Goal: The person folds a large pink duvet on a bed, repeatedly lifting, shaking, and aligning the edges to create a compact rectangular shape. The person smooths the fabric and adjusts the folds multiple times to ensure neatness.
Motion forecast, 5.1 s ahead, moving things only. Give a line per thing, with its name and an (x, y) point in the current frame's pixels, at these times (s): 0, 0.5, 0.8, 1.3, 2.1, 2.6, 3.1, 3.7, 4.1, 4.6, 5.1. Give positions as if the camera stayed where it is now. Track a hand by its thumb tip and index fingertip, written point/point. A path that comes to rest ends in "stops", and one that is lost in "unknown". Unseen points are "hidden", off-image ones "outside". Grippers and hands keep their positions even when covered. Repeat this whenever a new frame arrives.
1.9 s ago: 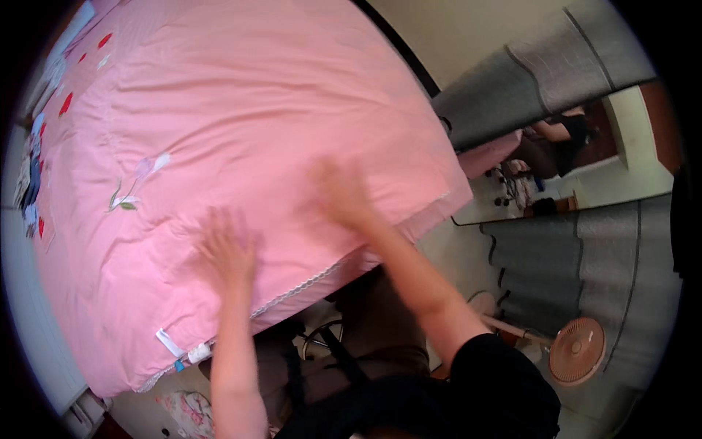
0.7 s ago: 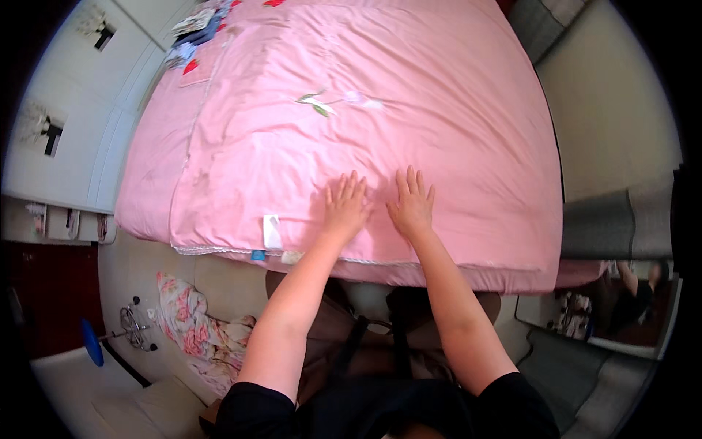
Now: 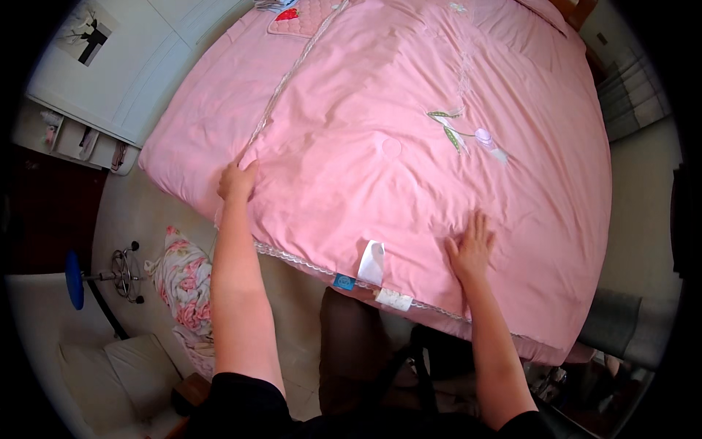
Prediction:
large pink duvet: (428, 143) (410, 142) (413, 149) (435, 156) (497, 182) (520, 185) (529, 205) (535, 226) (522, 215) (463, 174) (469, 182)
left hand: (254, 165)/(234, 165) (250, 169)/(247, 173) (245, 165)/(236, 164) (278, 197)/(271, 171) (376, 241)/(373, 214) (472, 228)/(477, 203) (461, 224)/(467, 200) (468, 288)/(480, 264) (403, 282)/(399, 262) (244, 235)/(251, 236) (236, 215)/(237, 213)
right hand: (449, 238)/(474, 214) (296, 201)/(311, 162) (271, 213)/(280, 176) (423, 259)/(437, 231) (509, 306)/(524, 292) (508, 239)/(520, 223) (578, 291)/(588, 286) (553, 316)/(566, 306) (553, 343)/(552, 342) (551, 342)/(545, 339) (572, 334)/(566, 329)

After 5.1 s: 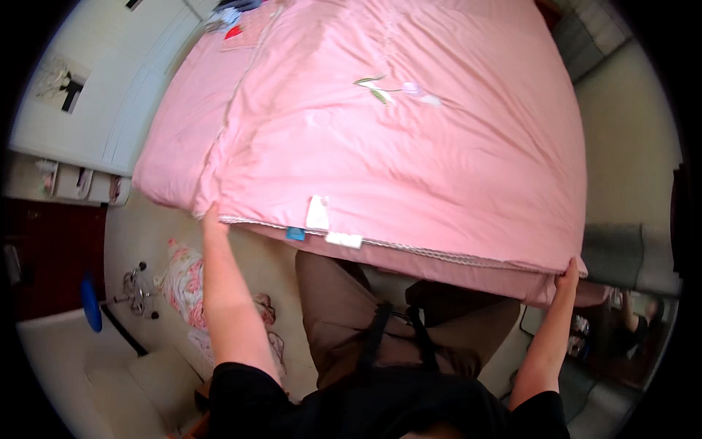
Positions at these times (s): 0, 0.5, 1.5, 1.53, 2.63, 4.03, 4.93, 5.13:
large pink duvet: (400, 115) (428, 118) (427, 103) (426, 103) (427, 103) (414, 87) (371, 83) (369, 83)
left hand: (216, 198)/(218, 199) (192, 202)/(194, 203) (201, 138)/(200, 138) (202, 136)/(202, 137) (332, 141)/(326, 130) (364, 165)/(360, 138) (243, 139)/(228, 149) (240, 146)/(240, 154)
right hand: (573, 254)/(566, 251) (591, 261)/(585, 260) (593, 209)/(591, 208) (592, 205)/(589, 205) (507, 173)/(511, 161) (426, 188)/(437, 156) (376, 125)/(387, 106) (362, 122)/(375, 105)

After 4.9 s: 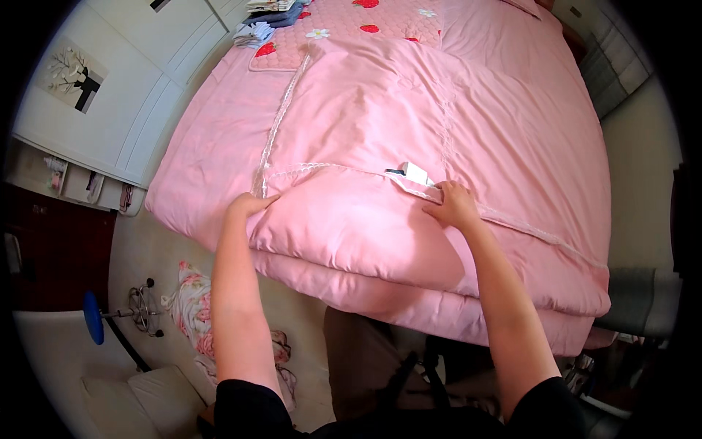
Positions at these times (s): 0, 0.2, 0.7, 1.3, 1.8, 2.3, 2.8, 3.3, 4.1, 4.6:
large pink duvet: (428, 159) (426, 159) (423, 161) (424, 159) (424, 152) (423, 155) (446, 167) (492, 194) (557, 210) (510, 191)
left hand: (276, 201)/(257, 204) (273, 210)/(271, 212) (265, 198)/(259, 192) (255, 208)/(256, 209) (258, 207)/(255, 201) (327, 192)/(319, 171) (326, 171)/(301, 155) (452, 215)/(459, 189) (444, 195)/(439, 173) (331, 220)/(339, 220)
right hand: (428, 211)/(441, 187) (415, 207)/(427, 184) (409, 186)/(422, 177) (370, 198)/(378, 177) (367, 150)/(379, 156) (338, 203)/(347, 181) (456, 207)/(462, 186) (562, 286)/(568, 274) (605, 263)/(615, 264) (585, 282)/(579, 283)

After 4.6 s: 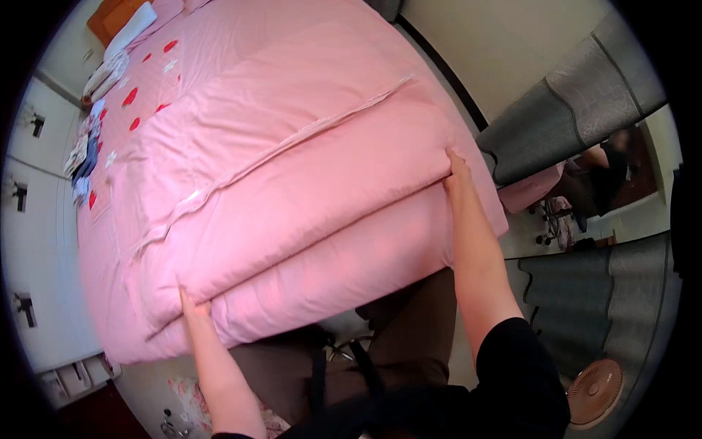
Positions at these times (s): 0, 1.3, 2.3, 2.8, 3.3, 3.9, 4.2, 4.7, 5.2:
large pink duvet: (263, 154) (275, 212) (300, 187) (297, 182) (303, 185) (324, 179) (325, 177) (339, 172) (348, 175)
left hand: (176, 285)/(189, 278) (202, 296)/(170, 278) (186, 236)/(177, 248) (192, 224)/(184, 231) (285, 233)/(270, 208) (301, 231)/(286, 202) (298, 206)/(285, 192) (288, 205)/(275, 195) (360, 257)/(355, 224)
right hand: (446, 144)/(447, 149) (483, 202)/(502, 197) (474, 147)/(479, 156) (466, 146)/(473, 157) (409, 189)/(416, 164) (423, 166)/(431, 142) (463, 153)/(470, 154) (471, 146)/(466, 152) (475, 213)/(478, 219)

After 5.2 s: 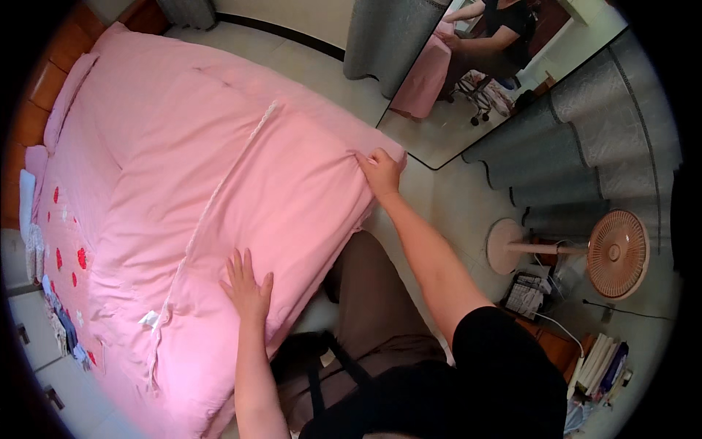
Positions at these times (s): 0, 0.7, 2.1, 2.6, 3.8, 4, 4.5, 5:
large pink duvet: (208, 219) (210, 217) (202, 231) (185, 260) (193, 245) (183, 262) (165, 325) (163, 335)
left hand: (271, 277)/(246, 252) (302, 273)/(278, 243) (215, 271)/(190, 260) (262, 285)/(234, 269) (256, 321)/(227, 308) (256, 318)/(227, 306) (203, 401)/(192, 409) (200, 419)/(201, 419)
right hand: (360, 157)/(369, 159) (307, 203)/(306, 175) (277, 140)/(279, 111) (275, 254)/(255, 217) (354, 162)/(346, 139) (357, 151)/(356, 131) (263, 244)/(244, 221) (164, 350)/(164, 330)

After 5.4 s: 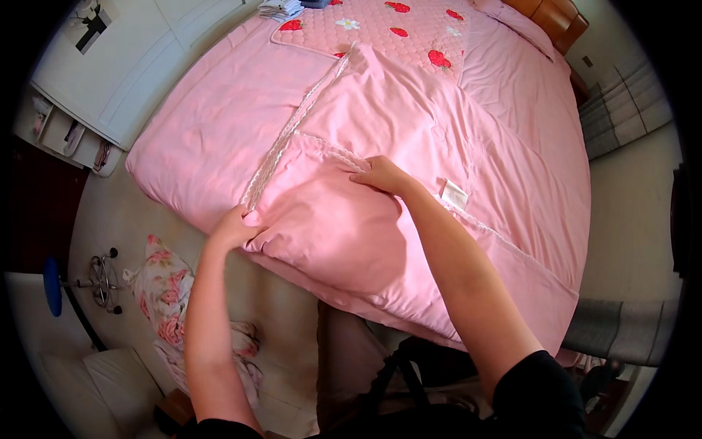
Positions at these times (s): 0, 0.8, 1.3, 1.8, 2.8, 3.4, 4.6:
large pink duvet: (417, 192) (411, 179) (408, 175) (418, 177) (423, 175) (427, 186) (418, 183)
left hand: (262, 230)/(248, 215) (233, 202)/(228, 181) (246, 195)/(246, 196) (239, 186)/(234, 190) (324, 194)/(323, 172) (328, 219)/(316, 187) (339, 142)/(334, 120)
right hand: (354, 171)/(361, 172) (345, 118)/(345, 113) (337, 123)/(343, 119) (391, 148)/(405, 151) (405, 220)/(405, 198) (374, 213)/(393, 184) (351, 227)/(368, 193)

